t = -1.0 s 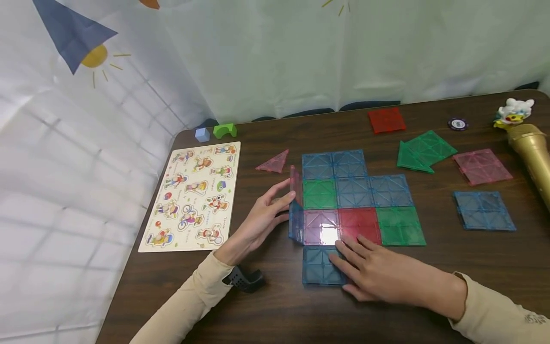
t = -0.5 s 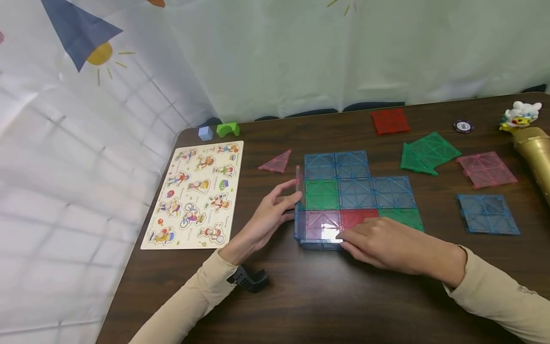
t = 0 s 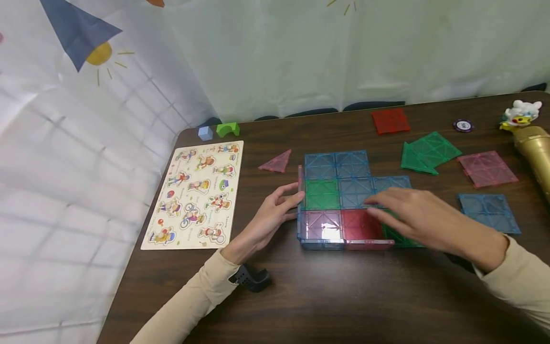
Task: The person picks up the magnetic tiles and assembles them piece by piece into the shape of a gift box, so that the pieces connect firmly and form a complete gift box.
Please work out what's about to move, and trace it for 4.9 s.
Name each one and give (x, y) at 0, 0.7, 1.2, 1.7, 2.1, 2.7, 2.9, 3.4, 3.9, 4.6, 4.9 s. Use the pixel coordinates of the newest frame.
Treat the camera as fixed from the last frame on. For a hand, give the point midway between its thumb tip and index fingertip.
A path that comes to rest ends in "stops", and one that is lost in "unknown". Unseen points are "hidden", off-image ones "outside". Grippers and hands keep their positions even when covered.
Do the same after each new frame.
left hand: (292, 190) (293, 190) (292, 190) (292, 191) (292, 190) (287, 165) (291, 157) (288, 158) (299, 165) (307, 162) (308, 162)
right hand: (362, 211) (407, 177) (417, 170) (385, 178) (379, 177) (375, 147) (375, 144) (375, 145) (367, 154) (369, 152) (376, 149)

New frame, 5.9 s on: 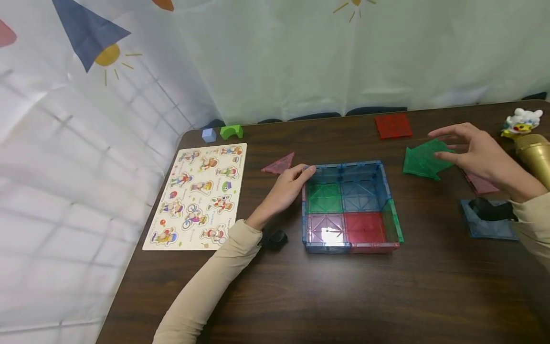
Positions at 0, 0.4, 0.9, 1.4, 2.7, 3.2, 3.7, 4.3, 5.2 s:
green square magnetic tile: (436, 155) (440, 159) (433, 160) (438, 144) (387, 170) (368, 175) (366, 178) stops
green triangular magnetic tile: (416, 166) (416, 166) (404, 159) (408, 141) (291, 172) (273, 203) (274, 202) (270, 215) (270, 215)
left hand: (308, 171) (305, 173) (304, 172) (304, 172) (279, 173) (261, 199) (258, 202) (298, 170) (301, 169)
right hand: (425, 147) (427, 159) (420, 162) (420, 148) (365, 172) (346, 178) (350, 183) (368, 183) (386, 127)

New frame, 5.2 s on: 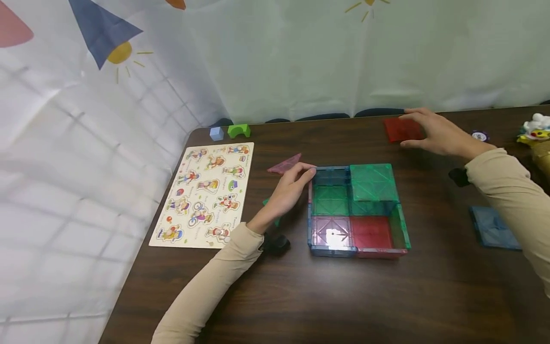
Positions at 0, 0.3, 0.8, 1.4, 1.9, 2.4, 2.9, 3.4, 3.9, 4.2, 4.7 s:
red square magnetic tile: (403, 129) (401, 131) (404, 145) (396, 143) (333, 180) (330, 187) (332, 186) (336, 185) stops
left hand: (308, 170) (308, 171) (308, 171) (308, 170) (303, 168) (306, 169) (320, 187) stops
right hand: (396, 129) (391, 131) (401, 144) (386, 145) (321, 179) (320, 188) (350, 187) (360, 187) stops

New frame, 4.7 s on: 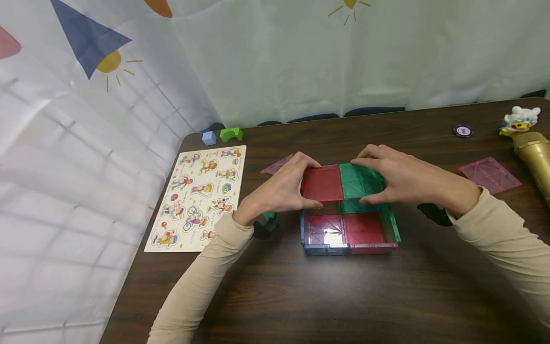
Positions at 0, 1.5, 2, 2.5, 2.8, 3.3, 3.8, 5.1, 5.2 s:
pink square magnetic tile: (490, 176) hidden (465, 168) (384, 199) (372, 220) stops

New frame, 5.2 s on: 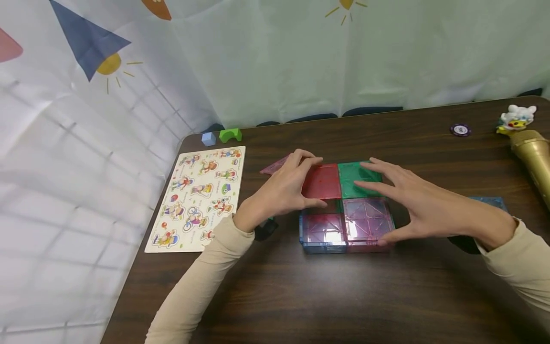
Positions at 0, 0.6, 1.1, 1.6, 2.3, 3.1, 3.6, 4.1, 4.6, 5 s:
blue square magnetic tile: (491, 203) (491, 203) (491, 203) (491, 203) (491, 203) (459, 199) (322, 233) (318, 224) stops
left hand: (318, 184) (337, 224) (342, 228) (342, 226) (324, 200) (307, 175) stops
right hand: (360, 215) (371, 223) (372, 223) (371, 223) (448, 209) (445, 205) (314, 231) (305, 227) (305, 226) (329, 213)

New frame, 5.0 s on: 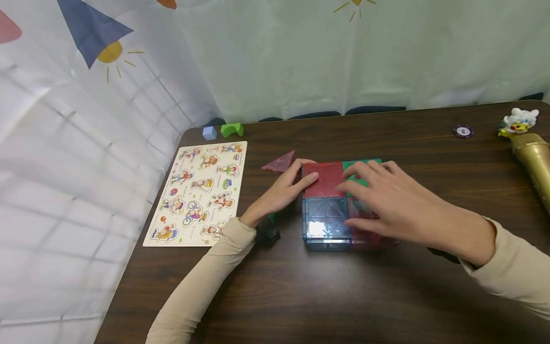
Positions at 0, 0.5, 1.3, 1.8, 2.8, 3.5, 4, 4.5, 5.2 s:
left hand: (310, 170) (309, 174) (304, 169) (296, 193) (296, 192) (295, 180) (292, 167) (280, 165) (267, 158)
right hand: (334, 211) (368, 189) (318, 241) (307, 234) (307, 234) (360, 176) (369, 176) stops

